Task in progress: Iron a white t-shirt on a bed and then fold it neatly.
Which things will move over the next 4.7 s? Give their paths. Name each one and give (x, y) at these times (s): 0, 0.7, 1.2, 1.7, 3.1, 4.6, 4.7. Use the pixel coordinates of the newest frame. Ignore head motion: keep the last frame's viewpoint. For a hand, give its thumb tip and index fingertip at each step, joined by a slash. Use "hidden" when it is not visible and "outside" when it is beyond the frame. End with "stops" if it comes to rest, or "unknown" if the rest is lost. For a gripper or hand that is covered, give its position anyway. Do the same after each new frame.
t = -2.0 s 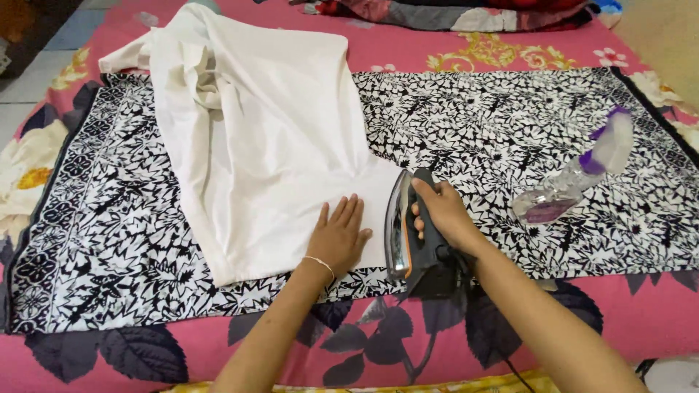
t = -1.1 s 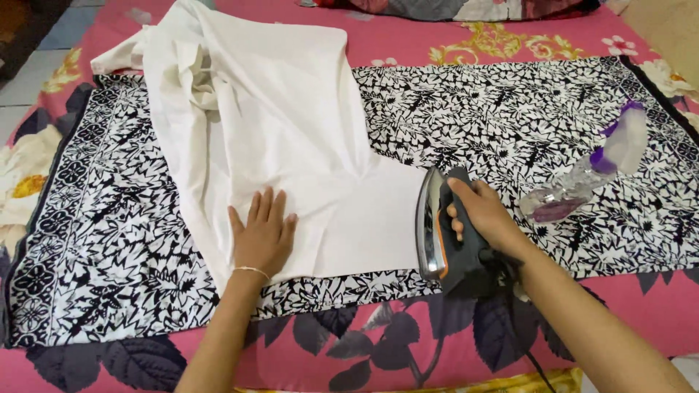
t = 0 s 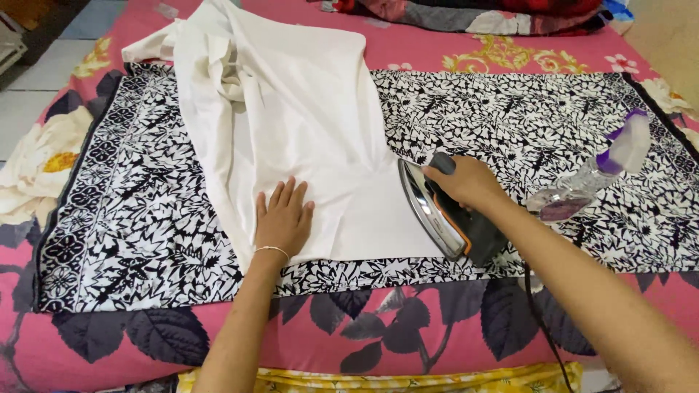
dark grey and orange clothes iron: (450, 212) (583, 279) outside (698, 204) (672, 219) stops
white short-sleeved shirt: (293, 136) (293, 136) (293, 136) (293, 136) (293, 136) (138, 161) (52, 197)
left hand: (310, 206)/(302, 184) (315, 204)/(310, 185) (552, 272)/(556, 258) (590, 281)/(586, 243) (380, 235)/(381, 214) (11, 259)/outside (12, 289)/outside
right hand: (425, 173)/(444, 188) (570, 267)/(580, 253) outside outside (493, 181)/(517, 157) (176, 176)/(156, 156) (169, 165)/(140, 152)

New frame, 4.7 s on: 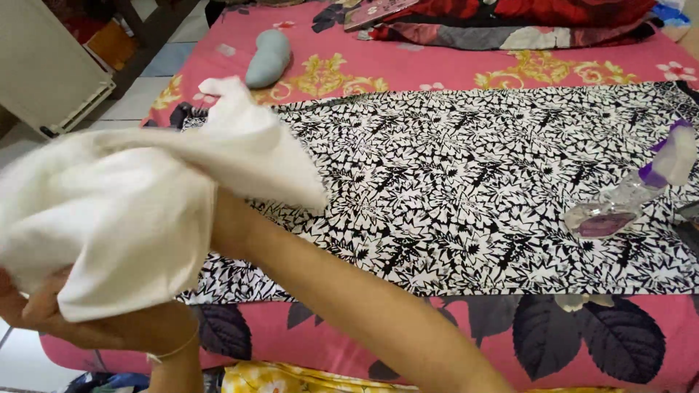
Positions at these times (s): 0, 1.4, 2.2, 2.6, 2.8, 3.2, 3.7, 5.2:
white short-sleeved shirt: (137, 202) (310, 278) (354, 267) (375, 244) (380, 258) (338, 319) (390, 314) (405, 274)
left hand: (110, 270)/(77, 261) (206, 218)/(202, 211) (334, 178)/(337, 183) (337, 189)/(318, 173) (355, 246)/(338, 197) (267, 321)/(264, 311) (340, 343)/(326, 332) (388, 275)/(391, 257)
right hand: (227, 175)/(205, 164) (438, 189)/(432, 188) (494, 196)/(504, 200) (514, 123)/(514, 127) (519, 148)/(523, 150) (446, 206)/(446, 204) (449, 211)/(444, 207) (508, 131)/(495, 140)

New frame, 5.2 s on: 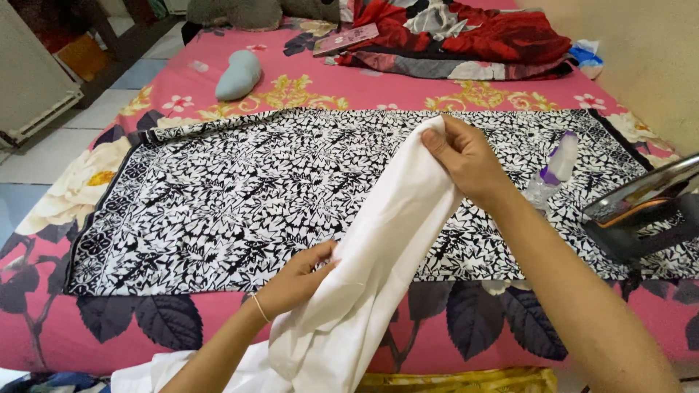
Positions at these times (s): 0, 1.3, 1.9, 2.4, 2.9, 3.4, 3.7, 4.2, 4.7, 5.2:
white short-sleeved shirt: (360, 273) (291, 264) (319, 267) (311, 272) (315, 272) (294, 275) (284, 277) (284, 281) (298, 274) (306, 272)
left hand: (338, 261)/(342, 247) (156, 202)/(178, 193) (274, 206)/(269, 208) (324, 201)/(318, 196) (326, 193)/(320, 197) (359, 212)/(360, 202) (391, 223)/(382, 198) (379, 221)/(374, 198) (319, 202)/(310, 189) (525, 240)/(540, 226)
right hand: (426, 133)/(419, 142) (473, 157)/(460, 160) (407, 189)/(415, 194) (410, 218)/(425, 213) (402, 197)/(416, 198) (416, 236)/(428, 229) (419, 245)/(427, 233) (373, 223)/(383, 203) (398, 211)/(407, 193) (682, 234)/outside

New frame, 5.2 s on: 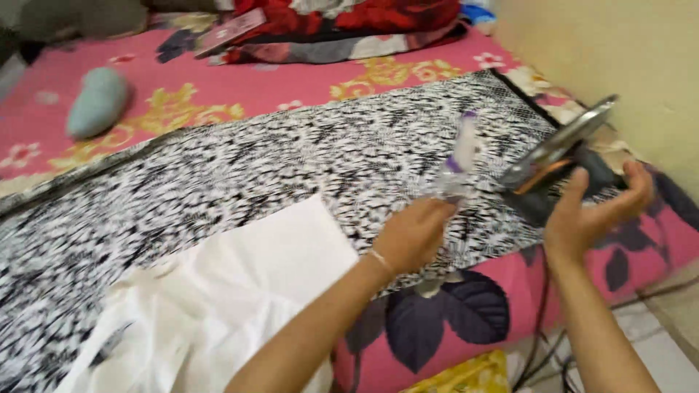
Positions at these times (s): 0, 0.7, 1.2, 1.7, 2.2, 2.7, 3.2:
dark grey and orange clothes iron: (557, 166) (540, 168) (546, 175) (345, 261) (327, 220) (362, 244) (352, 221)
left hand: (438, 225)/(449, 206) (544, 236)/(545, 192) (428, 275)/(451, 252) (210, 232)/(205, 226) (217, 231)/(203, 236) (208, 234)/(204, 239) (295, 236)/(284, 212)
right hand: (576, 182)/(614, 172) (557, 179)/(567, 179) (551, 200)/(580, 202) (319, 245)/(334, 225) (302, 197)/(323, 186) (332, 218)/(355, 202) (327, 195)/(349, 184)

